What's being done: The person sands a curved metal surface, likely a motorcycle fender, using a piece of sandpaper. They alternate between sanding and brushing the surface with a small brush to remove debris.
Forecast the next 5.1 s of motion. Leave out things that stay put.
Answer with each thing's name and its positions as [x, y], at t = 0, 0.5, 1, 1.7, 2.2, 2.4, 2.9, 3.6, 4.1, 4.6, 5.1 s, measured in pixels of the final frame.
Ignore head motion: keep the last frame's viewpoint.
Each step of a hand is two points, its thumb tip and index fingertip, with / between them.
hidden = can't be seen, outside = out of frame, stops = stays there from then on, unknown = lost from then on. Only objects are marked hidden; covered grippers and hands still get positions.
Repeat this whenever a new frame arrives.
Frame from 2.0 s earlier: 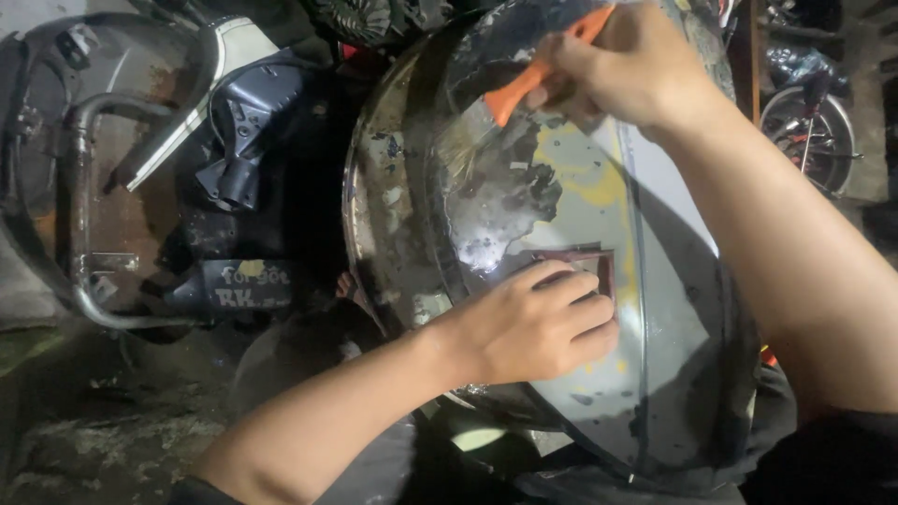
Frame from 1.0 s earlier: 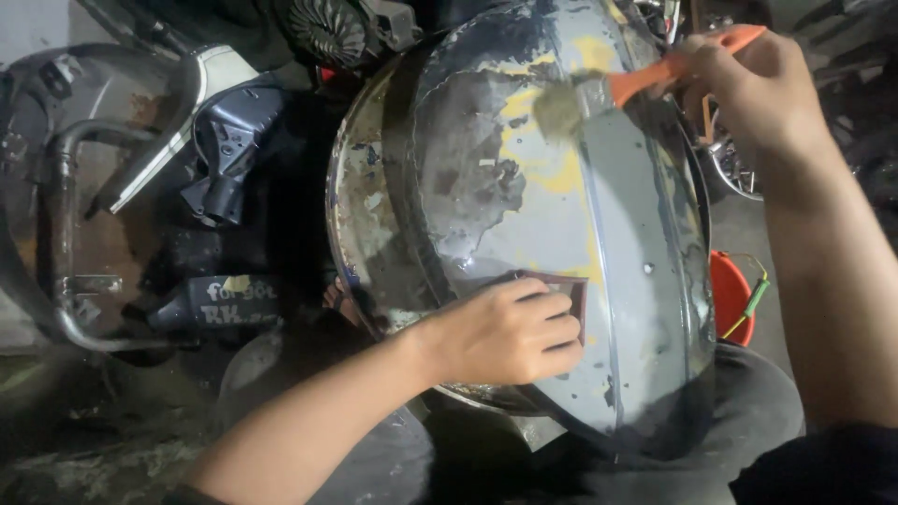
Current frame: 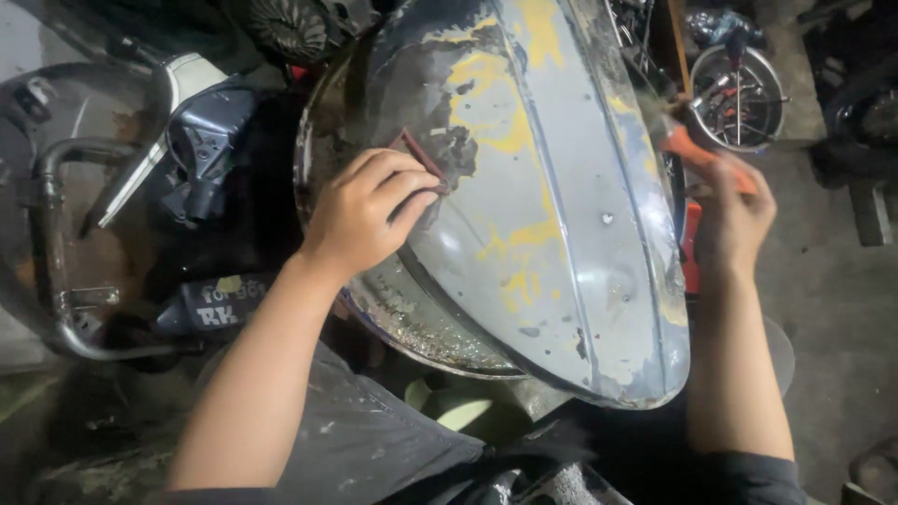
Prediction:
curved grey metal fender with peeling paint: [530, 175] [534, 184] [530, 186] [532, 195] [541, 209] [548, 205] [541, 194] [536, 193] [515, 213] [516, 227] [492, 233]
orange-handled paintbrush: [690, 149] hidden hidden [629, 164] stops
folded reddish sandpaper: [420, 159] [430, 168] [418, 164] [420, 171] [454, 201] [474, 211] [501, 235] [507, 257] [508, 254] [416, 175] [432, 248]
left hand: [430, 190]/[435, 182] [443, 201]/[434, 197] [427, 187]/[420, 183] [431, 209]/[424, 200] [472, 242]/[473, 238] [496, 256]/[494, 255] [514, 287]/[516, 279] [509, 299]/[516, 300] [517, 300]/[521, 298] [412, 195]/[411, 181] [448, 270]/[444, 264]
right hand: [709, 170]/[711, 159] [649, 201]/[654, 185] [643, 204]/[649, 178] [649, 279]/[665, 242] [652, 282]/[682, 242] [665, 277]/[681, 236] [656, 268]/[679, 223] [666, 254]/[683, 209] [667, 267]/[674, 212] [670, 264]/[667, 207] [580, 291]/[616, 167]

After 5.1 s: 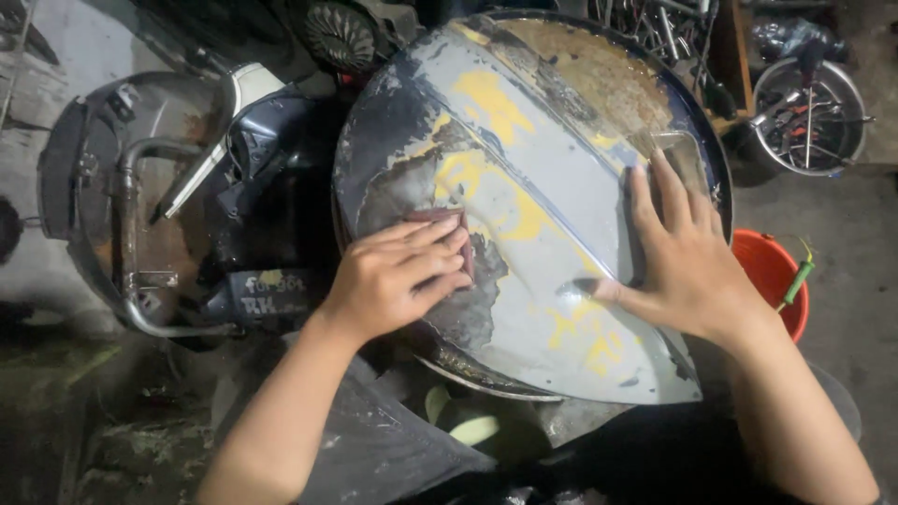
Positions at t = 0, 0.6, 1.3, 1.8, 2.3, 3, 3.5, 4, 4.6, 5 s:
curved grey metal fender with peeling paint: [508, 224] [508, 222] [516, 224] [512, 224] [513, 222] [513, 227] [509, 224] [503, 220] [494, 200] [493, 199]
folded reddish sandpaper: [446, 231] [438, 159] [422, 124] [414, 126] [410, 133] [383, 116] [430, 160] [464, 183] [445, 175] [489, 245]
left hand: [459, 253]/[456, 247] [458, 186]/[456, 169] [440, 142]/[438, 138] [434, 141]/[422, 158] [429, 163]/[429, 153] [419, 157]/[422, 155] [452, 190]/[448, 187] [473, 216]/[477, 197] [462, 217]/[462, 206] [497, 281]/[501, 275]
right hand: [588, 286]/[634, 167] [578, 300]/[632, 164] [577, 309]/[635, 168] [574, 309]/[636, 169] [575, 307]/[635, 172] [577, 310]/[631, 174] [576, 306]/[631, 171] [577, 304]/[630, 169] [574, 291]/[626, 162] [575, 286]/[621, 165]

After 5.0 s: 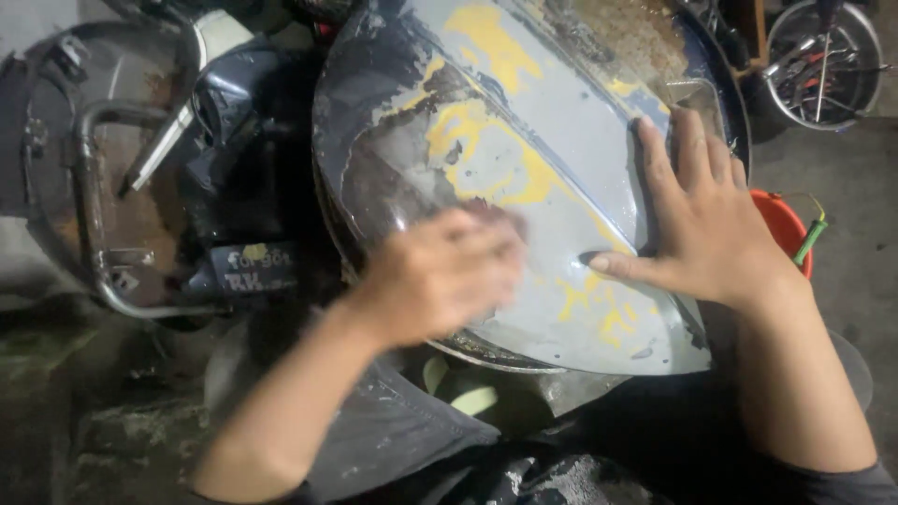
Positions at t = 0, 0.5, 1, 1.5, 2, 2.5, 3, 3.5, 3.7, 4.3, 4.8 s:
curved grey metal fender with peeling paint: [498, 168] [514, 189] [523, 206] [508, 190] [507, 194] [507, 195] [506, 186] [507, 190] [507, 187] stops
folded reddish sandpaper: [498, 224] [383, 104] [433, 64] [442, 27] [441, 19] [461, 17] [478, 25] [480, 34] outside [480, 26] [508, 69]
left hand: [509, 264]/[513, 257] [411, 136]/[402, 126] [454, 99]/[450, 92] [490, 68]/[474, 83] [486, 70]/[479, 78] [504, 75]/[493, 82] [503, 68]/[496, 78] [498, 84]/[501, 66] [475, 39]/[463, 30] [519, 91]/[507, 93] [531, 105]/[519, 124]
right hand: [594, 262]/[647, 121] [593, 277]/[651, 124] [585, 292]/[656, 131] [580, 292]/[655, 137] [581, 297]/[654, 136] [579, 300]/[652, 143] [579, 299]/[648, 139] [580, 295]/[646, 137] stops

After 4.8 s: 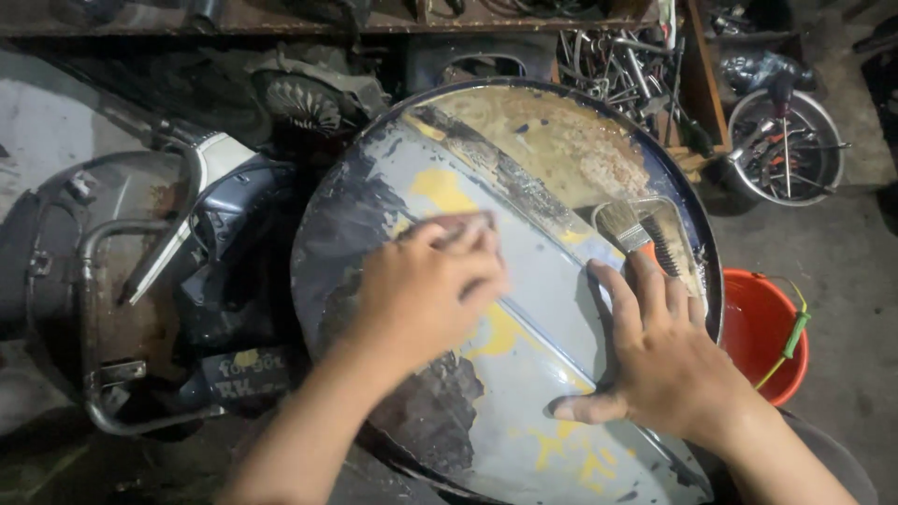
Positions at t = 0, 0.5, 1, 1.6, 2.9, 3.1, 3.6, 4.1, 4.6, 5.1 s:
curved grey metal fender with peeling paint: [480, 311] [479, 312] [485, 314] [490, 312] [491, 317] [491, 319] [492, 318] [494, 317] [493, 314] [498, 308]
folded reddish sandpaper: [466, 229] [426, 190] [414, 174] [326, 186] [321, 196] [349, 210] [343, 212] [336, 215] [336, 210] [333, 207]
left hand: [489, 260]/[480, 274] [456, 217]/[437, 188] [446, 213]/[426, 156] [360, 232]/[357, 210] [370, 232]/[352, 217] [378, 241]/[367, 239] [368, 238]/[355, 243] [358, 231]/[345, 238] [367, 239]/[360, 247] [363, 237]/[355, 245]

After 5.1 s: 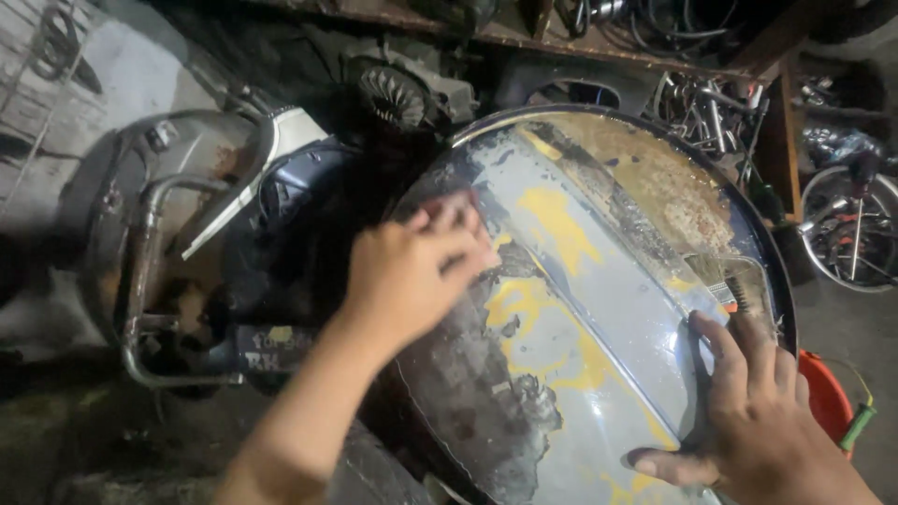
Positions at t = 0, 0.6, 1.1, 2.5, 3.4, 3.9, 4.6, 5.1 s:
folded reddish sandpaper: [455, 209] [449, 206] [472, 214] [438, 194] [442, 237] [446, 235] [415, 214] [410, 206]
left hand: [480, 245]/[466, 250] [479, 240]/[464, 242] [492, 244]/[479, 257] [477, 243]/[468, 247] [472, 271]/[458, 267] [477, 272]/[470, 260] [447, 254]/[441, 255] [443, 255]/[435, 248]

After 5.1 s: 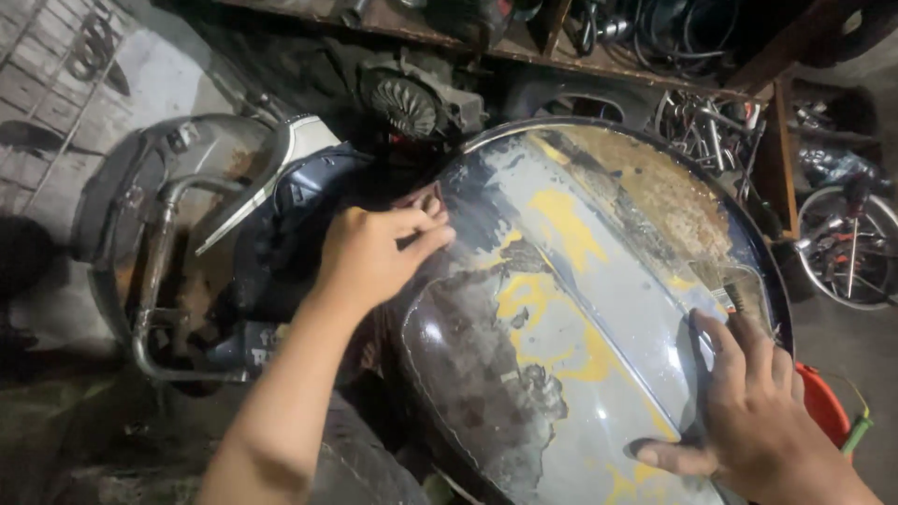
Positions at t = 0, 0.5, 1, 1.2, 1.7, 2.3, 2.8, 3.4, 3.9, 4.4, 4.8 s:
curved grey metal fender with peeling paint: [572, 334] [570, 332] [568, 333] [568, 333] [567, 336] [568, 335] [584, 349] [584, 349] [584, 349] [584, 349] [598, 355]
folded reddish sandpaper: [424, 201] [430, 204] [427, 216] [453, 245] [411, 219] [439, 265] [631, 346] [691, 383] [765, 373] [804, 279] [757, 297]
left hand: [454, 248]/[447, 241] [463, 247]/[450, 246] [459, 253]/[446, 247] [470, 275]/[464, 280] [444, 246]/[432, 250] [469, 316]/[462, 279] [603, 315]/[616, 301] [685, 384]/[705, 362] [690, 397]/[734, 365] [604, 323]/[623, 289] [551, 293]/[565, 265]
right hand: [636, 455]/[699, 321] [633, 452]/[703, 318] [634, 452]/[701, 313] [633, 455]/[698, 311] [632, 447]/[699, 309] [635, 442]/[701, 305] [671, 438]/[713, 331] [690, 404]/[711, 363] [773, 403]/[776, 399] [808, 320]/[805, 297] [766, 322]/[752, 299]

